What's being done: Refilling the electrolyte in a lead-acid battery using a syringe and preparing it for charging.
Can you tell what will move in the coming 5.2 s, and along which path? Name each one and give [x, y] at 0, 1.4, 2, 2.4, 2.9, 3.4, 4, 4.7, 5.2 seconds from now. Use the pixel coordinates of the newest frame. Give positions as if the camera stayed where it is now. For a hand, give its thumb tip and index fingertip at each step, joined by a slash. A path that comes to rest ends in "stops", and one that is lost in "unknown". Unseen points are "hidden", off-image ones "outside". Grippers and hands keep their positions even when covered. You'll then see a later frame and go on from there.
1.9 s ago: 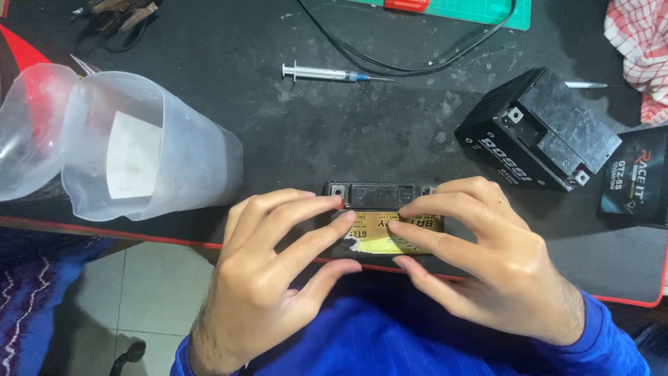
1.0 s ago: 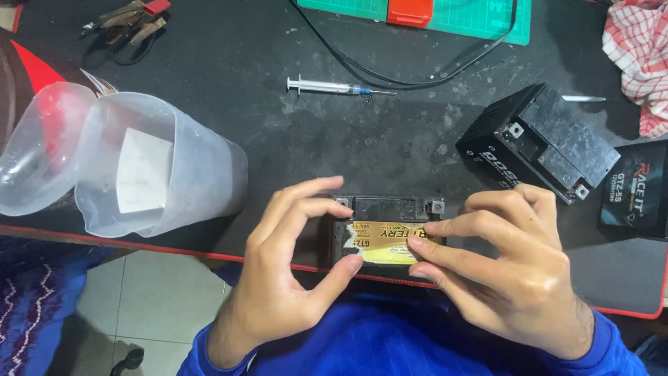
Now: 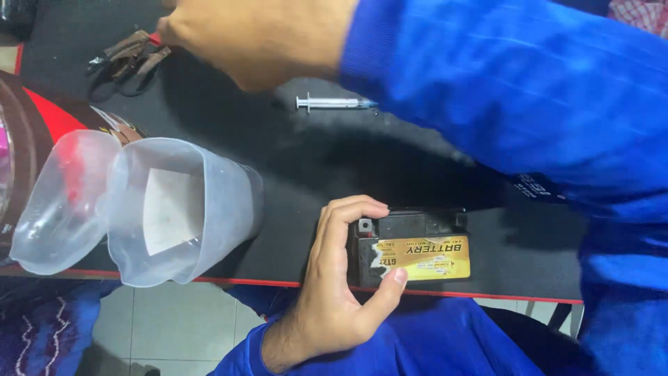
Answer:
copper alligator clamp on black cable: [125, 47] [379, 17] [406, 133] [404, 135] [398, 138] [387, 161] [359, 193] [349, 208] [350, 208]
copper alligator clamp on black cable: [152, 62] [331, 80] [336, 120] stops
left hand: [397, 268]/[382, 214] [427, 265]/[449, 254] [426, 271]/[444, 270] [424, 291]/[447, 271] [408, 303]/[430, 280] [360, 196]/[367, 180] [329, 234]/[319, 189] [326, 240]/[317, 193] [333, 201]/[332, 160]
right hand: [240, 45]/[188, 42] outside [444, 113]/[447, 119] [424, 73]/[410, 76] [418, 137]/[413, 124] [392, 170]/[388, 163] [370, 161]/[346, 151] [350, 171]/[362, 167] [349, 173]/[337, 162]

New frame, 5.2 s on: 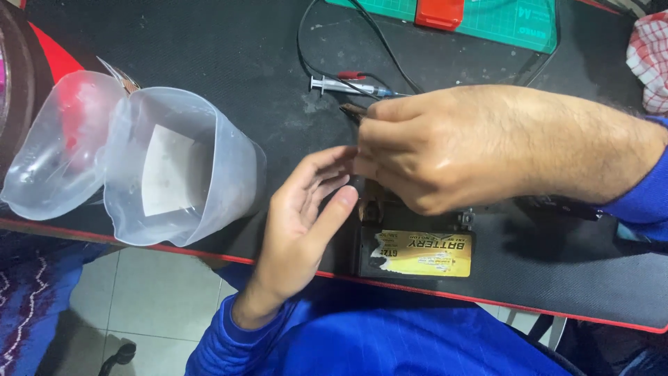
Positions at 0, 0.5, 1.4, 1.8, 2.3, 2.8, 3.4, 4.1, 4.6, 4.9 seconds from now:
copper alligator clamp on black cable: [371, 202] [373, 203] [377, 179] [378, 176] [378, 183] [382, 183] [383, 182] [396, 156] stops
copper alligator clamp on black cable: [353, 112] [353, 112] [353, 112] [353, 112] [404, 146] [424, 159] [448, 174] [475, 162] [487, 189] [468, 172]
left hand: [352, 193]/[354, 152] [365, 194]/[379, 180] [385, 203]/[394, 157] [386, 201]/[395, 160] [375, 204]/[368, 154] [366, 201]/[363, 149] [372, 199]/[365, 143] [374, 200]/[335, 135] [476, 199]/[469, 177] [453, 191]/[456, 163]
right hand: [372, 167]/[360, 154] [371, 160]/[393, 172] unknown

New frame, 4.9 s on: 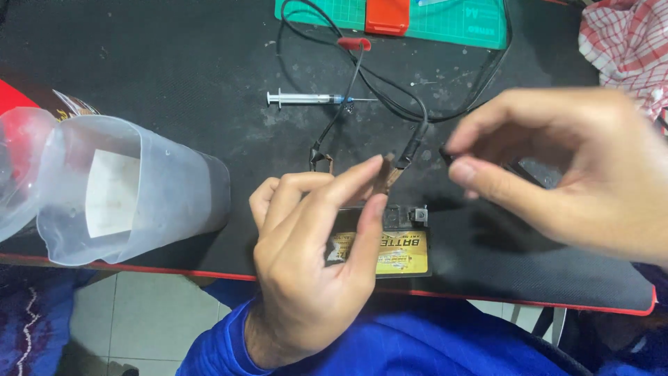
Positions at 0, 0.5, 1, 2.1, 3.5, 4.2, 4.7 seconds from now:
copper alligator clamp on black cable: [322, 165] [322, 165] [322, 165] [327, 189] stops
copper alligator clamp on black cable: [390, 175] [415, 195] [439, 187] [440, 187] [434, 184] [437, 172] [423, 181]
left hand: [380, 195]/[377, 168] [411, 215]/[391, 179] [336, 197]/[330, 158] [311, 162]/[345, 145] [312, 166]/[348, 154] [312, 169]/[347, 154] [312, 188]/[302, 124]
right hand: [451, 168]/[450, 149] [438, 187]/[424, 169] [468, 178]/[452, 164] [463, 163]/[441, 166] [458, 167]/[444, 163] [446, 165]/[443, 148] [441, 179]/[440, 171]

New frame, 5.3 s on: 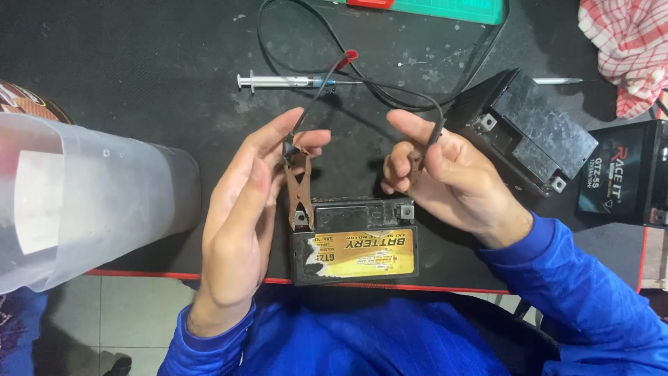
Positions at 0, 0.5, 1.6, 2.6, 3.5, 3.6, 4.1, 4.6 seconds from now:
copper alligator clamp on black cable: [416, 167] [423, 178] [417, 188] [416, 198] [414, 200] [414, 200] [412, 200] [426, 205]
left hand: [261, 160]/[295, 112] [378, 185]/[391, 169] [404, 178]/[407, 169] [415, 170]/[423, 167] [418, 164]/[424, 170] [417, 163]/[423, 170] [404, 170]/[408, 177] [410, 168]/[478, 156]
right hand: [434, 150]/[395, 117] [446, 162]/[403, 133] [440, 171]/[396, 147] [434, 176]/[404, 189] [426, 174]/[388, 174] [425, 174]/[388, 176] [422, 172]/[387, 178] [430, 178]/[435, 195]

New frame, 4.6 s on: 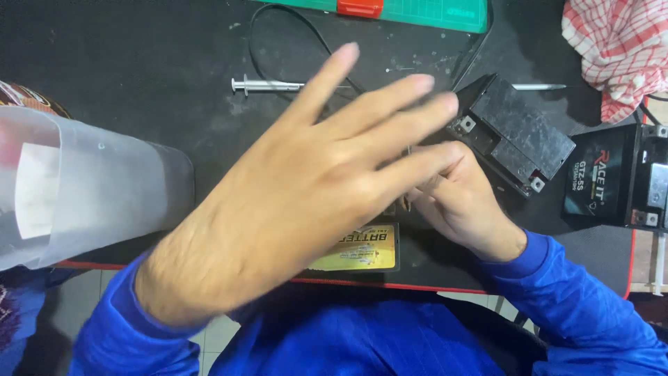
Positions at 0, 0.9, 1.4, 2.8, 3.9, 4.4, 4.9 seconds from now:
left hand: [382, 161]/[444, 150] [396, 147]/[364, 189] [383, 162]/[354, 190] [394, 175]/[357, 188] [377, 173]/[362, 177] [376, 174]/[360, 180] [371, 175]/[354, 185]
right hand: [408, 174]/[413, 191] [437, 167]/[390, 157] [432, 163]/[437, 218] [424, 191]/[417, 201] [407, 199]/[401, 197] [408, 201]/[381, 182] [417, 211]/[405, 201]

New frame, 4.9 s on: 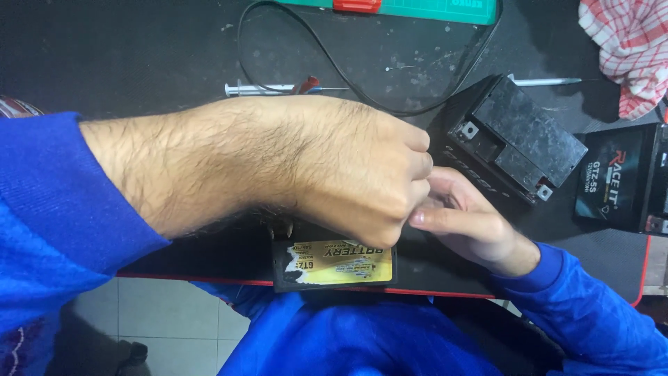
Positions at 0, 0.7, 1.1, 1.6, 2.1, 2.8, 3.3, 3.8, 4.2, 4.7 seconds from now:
copper alligator clamp on black cable: hidden hidden [386, 211] [389, 211] [387, 197] [407, 203] [389, 200] [419, 210] [430, 252] [422, 249]
left hand: [367, 183]/[350, 194] [385, 195]/[367, 199] [397, 173]/[389, 171] [374, 144]/[360, 142] unknown
right hand: [415, 221]/[403, 210] [419, 215]/[419, 219] [416, 194]/[389, 191] [403, 191]/[380, 195] [397, 183]/[375, 198] [394, 172]/[377, 188] [379, 184]/[379, 209] [392, 219]/[404, 218] [405, 243]/[413, 219] [398, 251]/[409, 236]

